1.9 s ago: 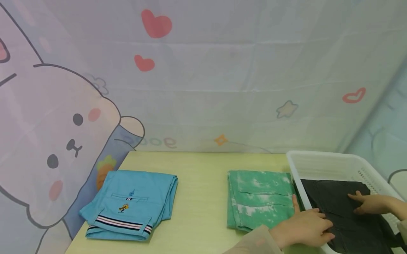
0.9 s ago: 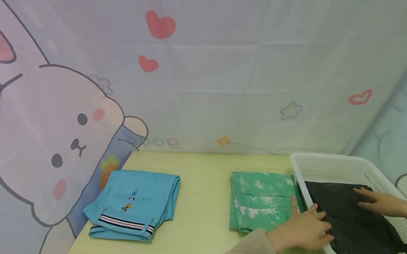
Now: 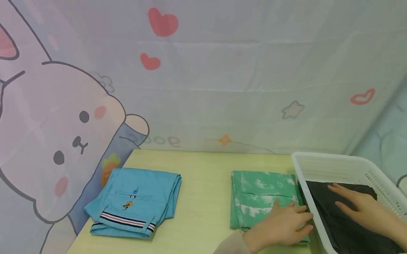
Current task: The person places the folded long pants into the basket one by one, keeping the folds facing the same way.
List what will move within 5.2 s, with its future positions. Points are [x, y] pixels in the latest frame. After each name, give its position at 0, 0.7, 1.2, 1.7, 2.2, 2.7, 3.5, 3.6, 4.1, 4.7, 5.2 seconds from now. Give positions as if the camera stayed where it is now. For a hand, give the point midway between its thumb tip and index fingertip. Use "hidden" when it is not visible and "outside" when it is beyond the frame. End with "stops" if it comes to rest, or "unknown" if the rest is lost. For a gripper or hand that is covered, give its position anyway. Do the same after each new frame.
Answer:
left hand: [306, 216] [300, 216] [290, 210] [278, 202] [265, 193] [250, 184] [244, 185] [243, 185] [242, 186] [241, 189] [240, 190]
right hand: [318, 189] [309, 198] [303, 204] [287, 199] [275, 195] [271, 189] [277, 190] [278, 190] [278, 191] [277, 196] [275, 196]

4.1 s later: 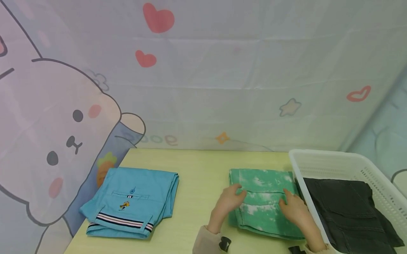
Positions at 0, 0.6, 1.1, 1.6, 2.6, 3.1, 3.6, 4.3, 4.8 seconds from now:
green and white tie-dye folded pants: [264, 199] [264, 199] [264, 199] [261, 199] [247, 198] [235, 194] stops
left hand: [240, 185] [239, 187] [238, 188] [236, 190] [221, 190] [210, 186] [207, 186] [207, 186] [203, 183]
right hand: [276, 189] [275, 194] [272, 194] [268, 194] [250, 193] [242, 189] [244, 194] [247, 194] [253, 188]

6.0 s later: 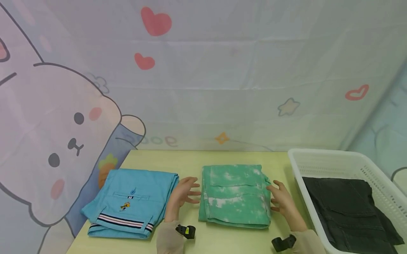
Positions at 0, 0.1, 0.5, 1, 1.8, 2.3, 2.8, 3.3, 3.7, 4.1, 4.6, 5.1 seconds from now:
green and white tie-dye folded pants: [235, 194] [235, 194] [235, 194] [235, 194] [235, 194] [234, 188] [234, 187] [234, 188] [235, 188] [235, 188] [235, 185] [235, 184]
left hand: [196, 175] [196, 175] [198, 179] [202, 181] [200, 182] [202, 182] [206, 185] [206, 187] [207, 189] [205, 188] [206, 185] [206, 184]
right hand: [265, 180] [265, 181] [265, 182] [265, 184] [257, 191] [253, 185] [254, 186] [255, 185] [254, 187] [252, 186] stops

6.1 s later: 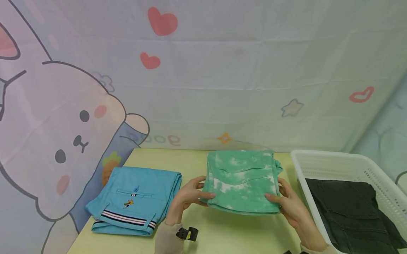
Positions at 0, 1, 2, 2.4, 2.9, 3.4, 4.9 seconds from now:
green and white tie-dye folded pants: [243, 181] [251, 177] [262, 177] [266, 177] [274, 179] [279, 181] [300, 190]
left hand: [211, 181] [216, 179] [226, 181] [227, 180] [233, 181] [237, 183] [255, 189]
right hand: [262, 181] [271, 177] [284, 178] [289, 178] [296, 180] [305, 184] [324, 194]

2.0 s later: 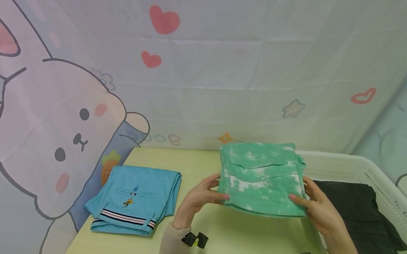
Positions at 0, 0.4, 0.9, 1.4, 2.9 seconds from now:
green and white tie-dye folded pants: [262, 178] [267, 178] [274, 180] [279, 182] [300, 191]
left hand: [226, 181] [227, 180] [233, 181] [237, 183] [255, 190]
right hand: [284, 179] [289, 179] [296, 181] [306, 185] [325, 196]

